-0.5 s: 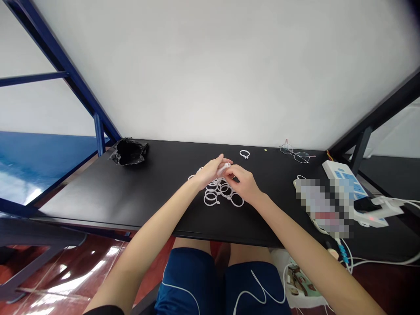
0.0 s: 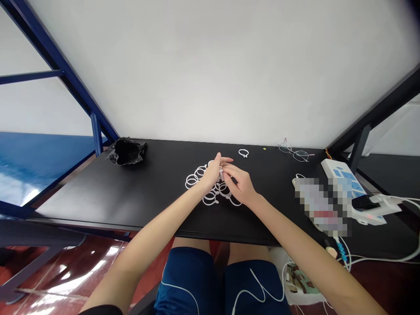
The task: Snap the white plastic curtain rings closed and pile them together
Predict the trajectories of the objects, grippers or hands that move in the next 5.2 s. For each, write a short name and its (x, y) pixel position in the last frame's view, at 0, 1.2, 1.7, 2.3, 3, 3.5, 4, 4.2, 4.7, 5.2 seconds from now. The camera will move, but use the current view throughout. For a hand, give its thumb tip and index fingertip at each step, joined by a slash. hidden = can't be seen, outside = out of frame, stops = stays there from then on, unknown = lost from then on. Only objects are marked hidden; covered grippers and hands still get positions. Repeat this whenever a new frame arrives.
white plastic curtain ring: (222, 172) (229, 167) (229, 166) (227, 167) (221, 163) hidden hidden hidden hidden hidden
white plastic curtain ring: (243, 153) (243, 153) (243, 153) (243, 153) (243, 153) (239, 153) (223, 163) (220, 160) (230, 168) (229, 171)
left hand: (222, 151)/(234, 161) (234, 172)/(236, 160) (233, 174)/(235, 161) (231, 175)/(235, 161) (225, 170)/(224, 154) (216, 160)/(219, 158) (225, 154)/(228, 162) (223, 153)/(224, 160) (237, 168)/(234, 168) (238, 172)/(231, 176)
right hand: (224, 175)/(217, 175) (233, 163)/(232, 160) (232, 165)/(231, 165) (231, 168)/(228, 166) (237, 161)/(237, 153) (240, 158)/(238, 158) (225, 165)/(229, 165) (232, 159)/(235, 168) (236, 162)/(235, 182) (234, 163)/(238, 181)

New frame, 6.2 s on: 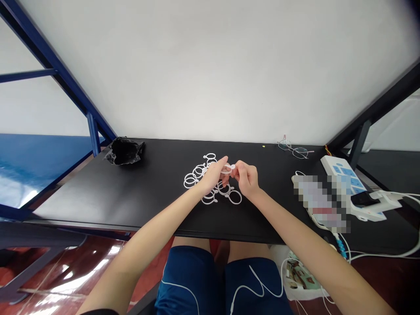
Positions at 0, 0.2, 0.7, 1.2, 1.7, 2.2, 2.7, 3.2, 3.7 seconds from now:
pile of white curtain rings: (211, 185) (211, 185) (211, 185) (211, 185) (211, 185) (212, 177) stops
left hand: (227, 156)/(230, 176) (225, 154)/(228, 178) (226, 155)/(229, 177) (223, 149)/(223, 168) (205, 151)/(205, 158) (214, 161)/(214, 158) (215, 175)/(217, 162) (218, 180)/(216, 158) (215, 185)/(215, 159)
right hand: (241, 163)/(236, 177) (231, 168)/(233, 176) (230, 167)/(232, 168) (228, 165)/(227, 166) (223, 169)/(225, 159) (222, 173)/(221, 168) (230, 164)/(228, 163) (240, 153)/(240, 152) (215, 187)/(219, 167)

